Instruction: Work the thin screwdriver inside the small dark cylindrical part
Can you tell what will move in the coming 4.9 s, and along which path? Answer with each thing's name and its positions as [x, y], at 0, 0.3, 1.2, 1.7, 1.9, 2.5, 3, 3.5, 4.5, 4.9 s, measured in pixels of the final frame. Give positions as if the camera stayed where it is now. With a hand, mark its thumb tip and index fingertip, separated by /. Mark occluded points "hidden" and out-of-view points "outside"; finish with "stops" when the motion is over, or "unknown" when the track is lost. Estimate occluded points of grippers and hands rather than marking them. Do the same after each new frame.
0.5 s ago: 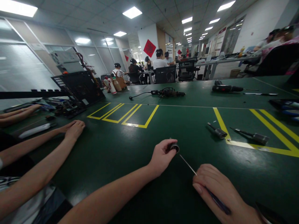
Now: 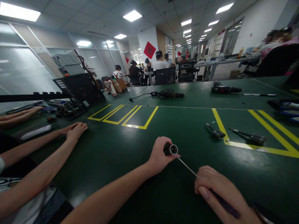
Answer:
thin screwdriver with purple handle: [207, 187] [207, 179] [200, 169] [198, 172] [198, 169] [196, 170] [195, 172] [195, 170] [195, 172] [195, 169]
dark cylindrical part with shaft: [171, 149] [170, 153] [173, 159] stops
left hand: [179, 156]/[172, 146] [181, 160]/[175, 154] [182, 164]/[176, 163] [181, 166]/[177, 165] [182, 165]/[176, 164] [182, 167]/[176, 164] stops
right hand: [201, 189]/[198, 195] [200, 183]/[198, 187] [200, 167]/[191, 171] [198, 170]/[190, 173] [202, 166]/[192, 169] [198, 167]/[188, 169] [194, 172]/[187, 173] [194, 173]/[186, 169] [193, 171]/[185, 172] [197, 165]/[188, 168]

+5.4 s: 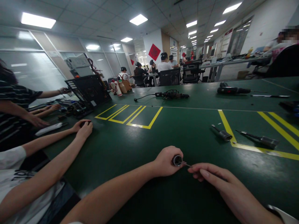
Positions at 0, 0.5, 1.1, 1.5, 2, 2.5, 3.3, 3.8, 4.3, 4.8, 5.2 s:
thin screwdriver with purple handle: [201, 170] [202, 171] [202, 170] [205, 181] [202, 167] [200, 169] [202, 173] [202, 172] [204, 172] [206, 167] [208, 166]
dark cylindrical part with shaft: [177, 160] [178, 162] [178, 160] [180, 162] [178, 159] [177, 157] [179, 166] [179, 164] [177, 159] [175, 156] [175, 156]
left hand: [185, 166]/[181, 163] [184, 166]/[181, 164] [186, 166]/[182, 160] [187, 169]/[183, 162] [187, 165]/[182, 161] [186, 163]/[180, 159] [188, 173]/[184, 169] [189, 173]/[183, 169] [188, 166]/[181, 162] [188, 164]/[181, 159] [184, 159]/[181, 159]
right hand: [199, 169]/[191, 170] [199, 168]/[192, 170] [201, 168]/[193, 171] [199, 182]/[190, 179] [201, 164]/[194, 166] [199, 167]/[191, 166] [199, 171]/[192, 174] [202, 166]/[194, 170] [205, 170]/[197, 173] [213, 165]/[205, 168] [211, 166]/[204, 168]

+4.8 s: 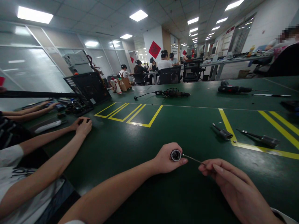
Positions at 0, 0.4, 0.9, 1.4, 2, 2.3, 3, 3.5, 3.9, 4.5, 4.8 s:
thin screwdriver with purple handle: [207, 166] [209, 165] [205, 172] [250, 131] [265, 131] [256, 134] [248, 134] [214, 153] [214, 160] [214, 162] [219, 166]
dark cylindrical part with shaft: [176, 155] [176, 154] [188, 170] [232, 134] [251, 132] [244, 135] [238, 137] [241, 138] stops
dark cylindrical part with shaft: [224, 133] [224, 133] [224, 133] [224, 133] [221, 130] [205, 143] [185, 166] [178, 157] [181, 156] [180, 147] [183, 152]
left hand: [188, 163]/[181, 158] [185, 158]/[181, 157] [191, 169]/[197, 163] [214, 140]/[211, 131] [237, 142]/[238, 140] [220, 156]/[218, 152] [192, 175]/[196, 158] [184, 171]/[193, 162] [184, 165]/[192, 160] [181, 156]/[188, 145] [186, 160]/[186, 144]
right hand: [214, 164]/[206, 167] [213, 164]/[205, 167] [197, 186]/[195, 174] [231, 138]/[240, 133] [246, 131]/[257, 131] [241, 135]/[249, 134] [241, 135]/[243, 133] [209, 153]/[205, 152] [210, 152]/[209, 163] [208, 156]/[210, 169] [209, 163]/[215, 177]

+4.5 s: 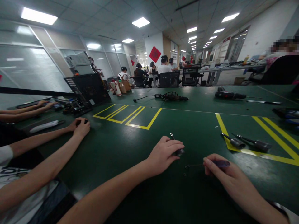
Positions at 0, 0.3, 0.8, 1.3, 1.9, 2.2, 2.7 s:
thin screwdriver with purple handle: [209, 164] [214, 169] [212, 167] [201, 175] [200, 178] stops
dark cylindrical part with shaft: [178, 148] [181, 154] [180, 152] [179, 154] stops
left hand: [178, 158]/[185, 148] [183, 163]/[184, 147] [182, 160]/[183, 146] stops
right hand: [204, 159]/[206, 172] [205, 165]/[211, 179] [208, 167]/[205, 173] [198, 180]/[191, 177] [197, 184]/[190, 178] [197, 186]/[188, 180] [197, 186]/[187, 179]

